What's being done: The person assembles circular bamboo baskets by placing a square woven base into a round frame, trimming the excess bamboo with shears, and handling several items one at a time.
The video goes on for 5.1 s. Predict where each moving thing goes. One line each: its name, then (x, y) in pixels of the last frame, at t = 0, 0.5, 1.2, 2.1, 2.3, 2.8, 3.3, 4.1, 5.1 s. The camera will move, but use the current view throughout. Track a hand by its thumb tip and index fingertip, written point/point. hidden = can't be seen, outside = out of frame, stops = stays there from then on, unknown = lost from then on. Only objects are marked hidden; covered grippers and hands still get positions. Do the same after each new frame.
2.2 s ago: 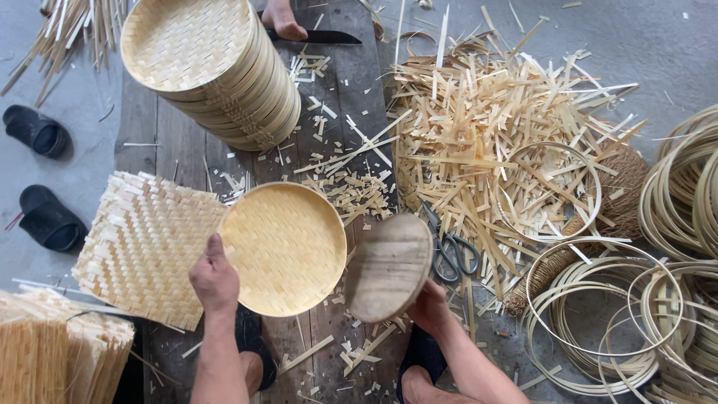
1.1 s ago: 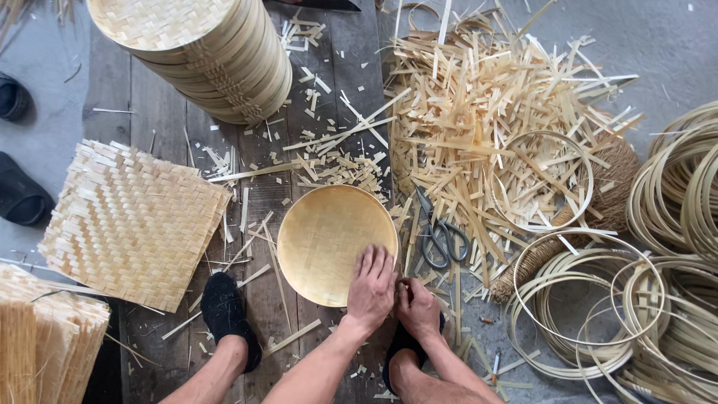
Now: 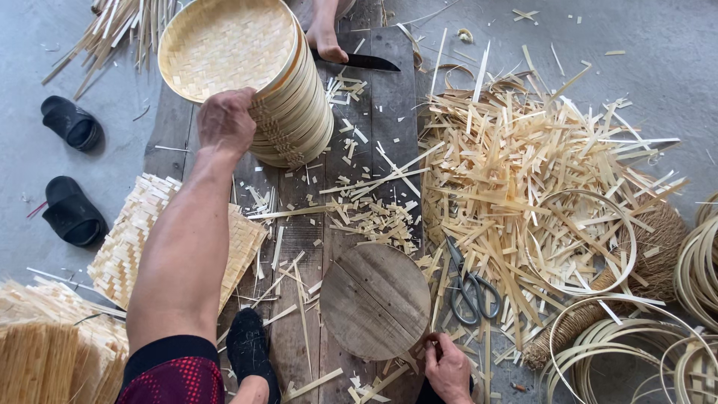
round woven bamboo basket: (228, 47) (231, 51) (245, 70) stops
square woven bamboo mat: (137, 236) (137, 236) (137, 236) (163, 261) (147, 266) (383, 312) (387, 299) (393, 294) (393, 294)
thin bamboo hoop: (581, 241) (581, 241) (581, 241) (581, 241) (581, 241) (581, 241) (581, 241) (590, 242) outside
left hand: (238, 101)/(254, 91) (238, 109)/(259, 98) (265, 214)/(241, 179) (191, 279)/(187, 267) (164, 260)/(173, 243) (377, 387)/(395, 355) (324, 303)/(320, 298) (307, 288)/(281, 272) (386, 330)/(399, 397)
right hand: (429, 344)/(429, 339) (433, 346)/(432, 339) (431, 345)/(432, 341) (431, 340)/(432, 335) (432, 341)/(434, 336) (434, 316)/(437, 307) (435, 313)/(439, 306) (537, 266)/(540, 266) outside

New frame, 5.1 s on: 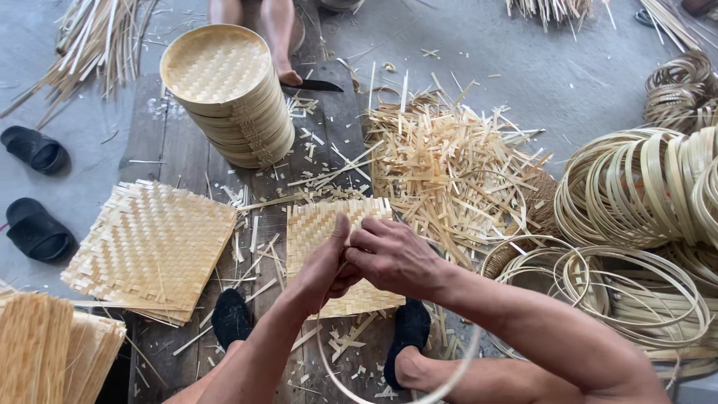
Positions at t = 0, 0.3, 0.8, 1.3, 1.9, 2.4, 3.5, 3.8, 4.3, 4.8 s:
thin bamboo hoop: (398, 331) (394, 331) (345, 244) (344, 250) (342, 260) (350, 209) (349, 256) (353, 246) (344, 247) (344, 246)
left hand: (334, 216)/(347, 260) (318, 227)/(329, 270) (261, 206)/(274, 217) (270, 204)/(275, 225) (282, 211)/(290, 230) (268, 210)/(295, 218) (282, 216)/(298, 231) (291, 234)/(297, 233) (300, 258)/(295, 248) (299, 257)/(296, 254)
right hand: (349, 267)/(357, 257) (337, 261)/(341, 258) (426, 187)/(404, 194) (418, 191)/(407, 217) (406, 204)/(397, 229) (426, 193)/(414, 217) (406, 206)/(408, 232) (403, 215)/(402, 211) (392, 240)/(390, 226) (389, 241)/(393, 236)

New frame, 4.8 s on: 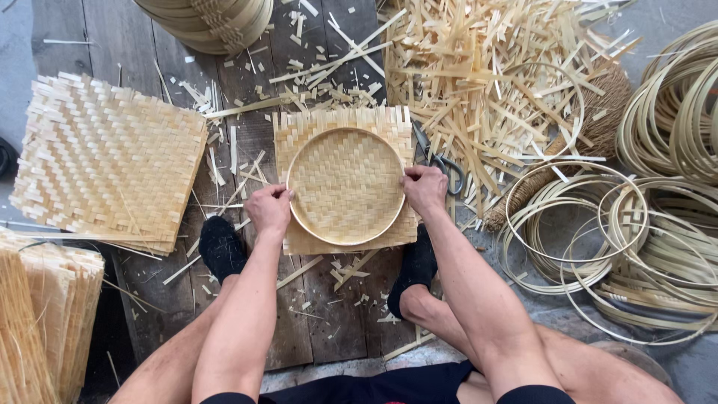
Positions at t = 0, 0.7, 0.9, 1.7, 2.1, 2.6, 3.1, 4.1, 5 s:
square woven bamboo mat: (346, 182) (346, 182) (346, 182) (346, 182) (346, 182) (350, 182) (355, 187) (348, 199) (343, 204)
thin bamboo hoop: (346, 186) (345, 188) (345, 192) (345, 200) (344, 199) (351, 194) (349, 202) (346, 204) (343, 205)
left hand: (289, 192)/(285, 188) (288, 192)/(284, 182) (289, 195)/(282, 188) (289, 205)/(284, 200) (290, 206)/(283, 202) (324, 158)/(313, 144) (335, 140)/(332, 137) (338, 144)/(341, 136) (342, 136)/(342, 145)
right hand: (403, 177)/(408, 169) (402, 183)/(408, 177) (404, 185)/(407, 178) (402, 188)/(407, 182) (400, 191)/(406, 183) (332, 240)/(339, 193) (325, 259)/(325, 215) (349, 163)/(346, 143) (376, 137)/(379, 160)

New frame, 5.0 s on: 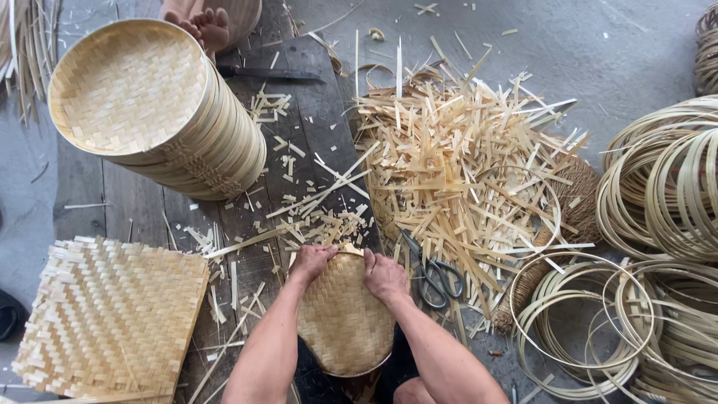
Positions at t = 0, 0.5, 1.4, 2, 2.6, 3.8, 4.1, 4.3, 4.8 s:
square woven bamboo mat: (344, 313) (346, 313) (353, 319) (353, 317) (368, 288) (368, 288) (368, 288) (387, 286) (339, 269)
thin bamboo hoop: (344, 314) (346, 314) (353, 320) (354, 317) (339, 301) hidden hidden hidden hidden
metal shears: (433, 275) (433, 275) (433, 275) (433, 275) (433, 275) (433, 275) (422, 277) (419, 287) (447, 314)
left hand: (336, 249)/(338, 255) (342, 249)/(337, 258) (307, 259)/(303, 256) (303, 269)/(309, 293) (261, 330)/(256, 331) (303, 313)/(274, 313) (388, 341)/(333, 292) (377, 355)/(341, 292) (358, 369)/(360, 295)
right hand: (367, 250)/(373, 267) (365, 252)/(376, 269) (326, 260)/(341, 264) (333, 258)/(346, 249) (498, 280)/(502, 278) (418, 302)/(421, 295) (431, 304)/(443, 282) (435, 313)/(444, 286) (436, 330)/(451, 332)

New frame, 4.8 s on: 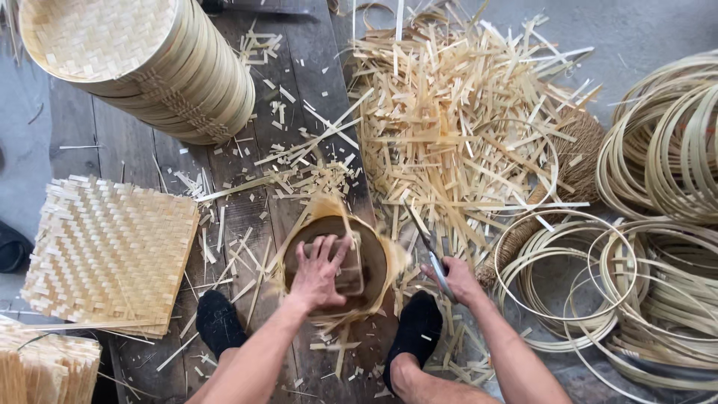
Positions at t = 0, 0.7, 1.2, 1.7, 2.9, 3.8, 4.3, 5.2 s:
square woven bamboo mat: (328, 209) (379, 287) (381, 297) (367, 318) (311, 225) (273, 262) (276, 242) (312, 210)
metal shears: (433, 258) (406, 245) (403, 241) (404, 243) (398, 240) stops
left hand: (341, 304)/(346, 235) (355, 279)/(316, 227) (356, 288)/(326, 228) (344, 300)/(339, 233) (342, 301)/(334, 234) (360, 283)/(323, 230) (345, 303)/(337, 240) (355, 284)/(319, 233)
right hand: (422, 273)/(437, 276) (415, 254)/(426, 250) (418, 245)/(426, 243) (413, 248)/(425, 239) (415, 245)/(419, 240) (406, 242)/(415, 239) (415, 247)/(418, 246) (404, 241)/(408, 235)

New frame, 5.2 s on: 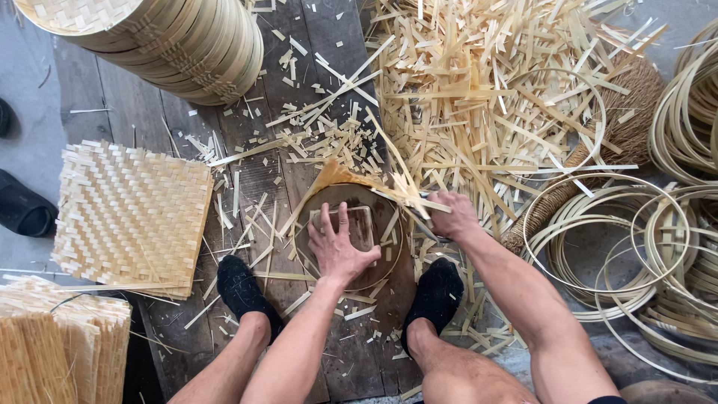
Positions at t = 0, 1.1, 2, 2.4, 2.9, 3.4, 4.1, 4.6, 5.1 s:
round wooden mold: (348, 236) (349, 238) (348, 237) (344, 239) (350, 236) (350, 238) (362, 242) (359, 240) (355, 243)
square woven bamboo mat: (334, 176) (389, 183) hidden hidden hidden hidden hidden hidden hidden
thin bamboo hoop: (348, 237) (349, 239) (348, 238) (344, 239) (350, 237) (350, 239) (362, 241) (359, 240) (355, 244)
metal shears: (424, 211) (416, 211) (415, 206) (401, 202) (489, 246) (468, 132) (446, 178) stops
left hand: (379, 253)/(341, 200) (373, 262)/(337, 201) (355, 279)/(362, 209) (348, 281)/(370, 215) (354, 280)/(373, 215) (372, 269)/(372, 212) (379, 186)/(371, 183) (353, 177)/(341, 164) (313, 215)/(309, 216)
right hand: (432, 208)/(436, 201) (436, 219)/(447, 206) (432, 207)/(441, 207) (420, 209)/(427, 200) (468, 256)/(480, 257) (473, 143)/(484, 146) (407, 217)/(410, 217) (404, 222)/(410, 220) (402, 226)/(404, 229)

